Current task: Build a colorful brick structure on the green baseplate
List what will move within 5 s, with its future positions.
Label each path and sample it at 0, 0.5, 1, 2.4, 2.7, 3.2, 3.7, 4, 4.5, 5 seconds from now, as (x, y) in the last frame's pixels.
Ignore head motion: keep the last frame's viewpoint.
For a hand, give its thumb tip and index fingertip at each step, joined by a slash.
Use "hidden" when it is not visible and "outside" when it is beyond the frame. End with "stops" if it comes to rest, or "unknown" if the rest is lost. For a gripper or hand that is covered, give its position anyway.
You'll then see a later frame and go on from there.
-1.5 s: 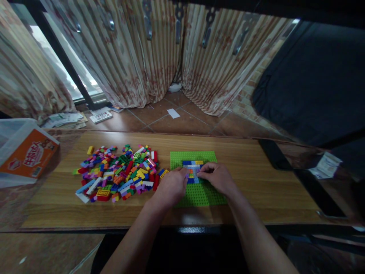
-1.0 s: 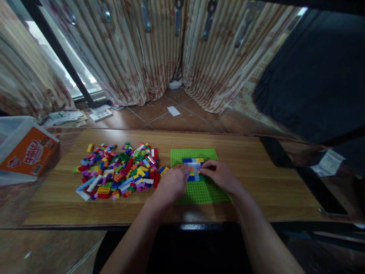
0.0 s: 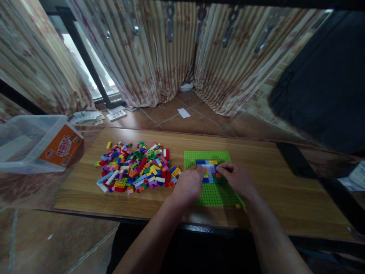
small green brick: hidden hidden hidden hidden hidden hidden (195, 160) (197, 162) (199, 165) (201, 163)
left hand: (201, 176)/(202, 177) (202, 176)/(203, 175) (201, 176)/(202, 177) (153, 162)/(161, 157) (155, 162)/(159, 160) (160, 157)/(164, 157) (196, 163)/(197, 164) (197, 162)/(196, 166) (199, 163)/(197, 167) (197, 160)/(194, 163)
right hand: (217, 167)/(216, 171) (229, 161)/(226, 165) (224, 161)/(222, 165) (199, 165)/(197, 168) (200, 165)/(197, 169) (199, 165)/(196, 169) (195, 163)/(194, 163) (196, 165)/(195, 166) (199, 165)/(198, 168) (203, 162)/(200, 165)

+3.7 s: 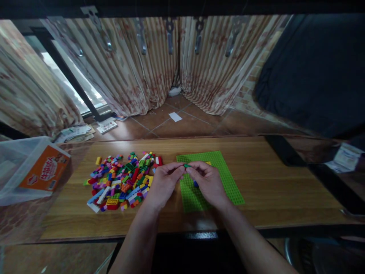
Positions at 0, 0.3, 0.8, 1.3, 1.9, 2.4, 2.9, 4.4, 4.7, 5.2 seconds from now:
small green brick: (186, 165) (188, 168) (190, 170) (193, 168) (186, 176) hidden hidden hidden hidden hidden
left hand: (187, 168)/(189, 169) (189, 168)/(188, 171) (190, 168)/(189, 173) (187, 166)/(186, 169) (180, 169)/(184, 176) (149, 172)/(152, 170) (182, 180)/(187, 177) (157, 166)/(157, 166) stops
right hand: (186, 169)/(186, 169) (187, 171)/(187, 171) (190, 171)/(190, 173) (194, 167)/(192, 170) (187, 172)/(187, 179) (180, 175)/(182, 183) (180, 175)/(180, 183) (209, 174)/(207, 175) (209, 173)/(205, 176) (208, 168)/(205, 171)

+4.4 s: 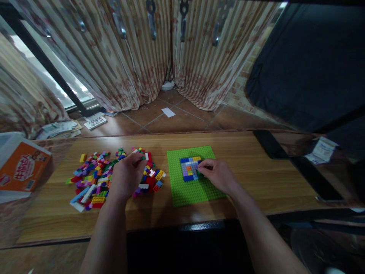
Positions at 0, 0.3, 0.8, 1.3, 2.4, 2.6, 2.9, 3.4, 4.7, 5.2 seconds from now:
left hand: (145, 162)/(146, 163) (145, 162)/(146, 163) (143, 162)/(145, 163) (137, 170)/(141, 170) (6, 176)/(10, 172) outside outside outside (85, 170)/(89, 170) (99, 162)/(105, 173)
right hand: (199, 169)/(197, 170) (198, 168)/(195, 171) (198, 163)/(195, 166) (163, 165)/(159, 168) (149, 162)/(151, 162) (118, 161)/(119, 161) (101, 167)/(96, 168) (104, 179)/(96, 179) (98, 173)/(100, 167) (104, 170)/(104, 171)

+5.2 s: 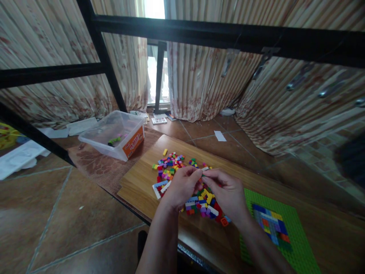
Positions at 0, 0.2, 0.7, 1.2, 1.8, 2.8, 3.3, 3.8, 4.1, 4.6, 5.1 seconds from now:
yellow rectangular brick: (165, 152) (165, 152) (165, 152) (165, 152) (165, 152) (165, 152) (165, 152) (165, 152) (165, 152) (165, 152) (183, 152)
left hand: (206, 169)/(204, 180) (205, 171)/(204, 181) (203, 175)/(205, 178) (194, 175)/(199, 177) (191, 173)/(192, 172) (149, 157)/(146, 152) (141, 158)/(138, 154) (139, 158)/(136, 154) (139, 158)/(136, 154) (140, 158)/(138, 154) (149, 158)/(147, 155)
right hand: (204, 177)/(201, 177) (205, 177)/(203, 175) (209, 177)/(207, 175) (211, 182)/(205, 181) (202, 182)/(197, 179) (186, 164)/(183, 164) (172, 154)/(167, 153) (179, 160)/(171, 163) (189, 163)/(181, 165) (173, 152)/(165, 149) (185, 155)/(184, 155)

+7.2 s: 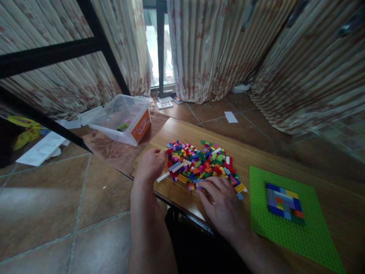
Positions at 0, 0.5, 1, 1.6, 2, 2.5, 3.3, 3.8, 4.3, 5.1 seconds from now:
small orange brick: (192, 187) (190, 187) (207, 152) (207, 156) hidden hidden hidden hidden hidden hidden
left hand: (164, 151)/(164, 155) (169, 151)/(169, 156) (211, 155)/(208, 162) (208, 155)/(203, 160) (192, 160)/(191, 161) (195, 156)/(191, 156) (215, 152)/(213, 158) (214, 157)/(212, 162) (213, 153)/(211, 156) (215, 157)/(215, 156)
right hand: (200, 189)/(199, 186) (193, 187)/(194, 188) (205, 159)/(206, 157) (208, 157)/(206, 155) (209, 175)/(203, 173) (203, 194)/(200, 186) (218, 150)/(211, 158) (210, 149)/(208, 157) (218, 149)/(214, 155) (210, 152)/(209, 158)

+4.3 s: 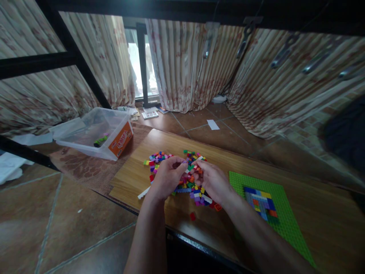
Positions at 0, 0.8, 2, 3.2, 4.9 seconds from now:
small lilac brick: hidden hidden (198, 195) (195, 171) hidden
left hand: (191, 165)/(190, 167) (193, 169)/(194, 167) (173, 169)/(177, 167) (198, 168)/(196, 166) (206, 171)/(198, 170)
right hand: (195, 161)/(193, 166) (188, 164)/(189, 169) (203, 194)/(198, 190) (195, 177)/(199, 162) (202, 167)/(199, 171)

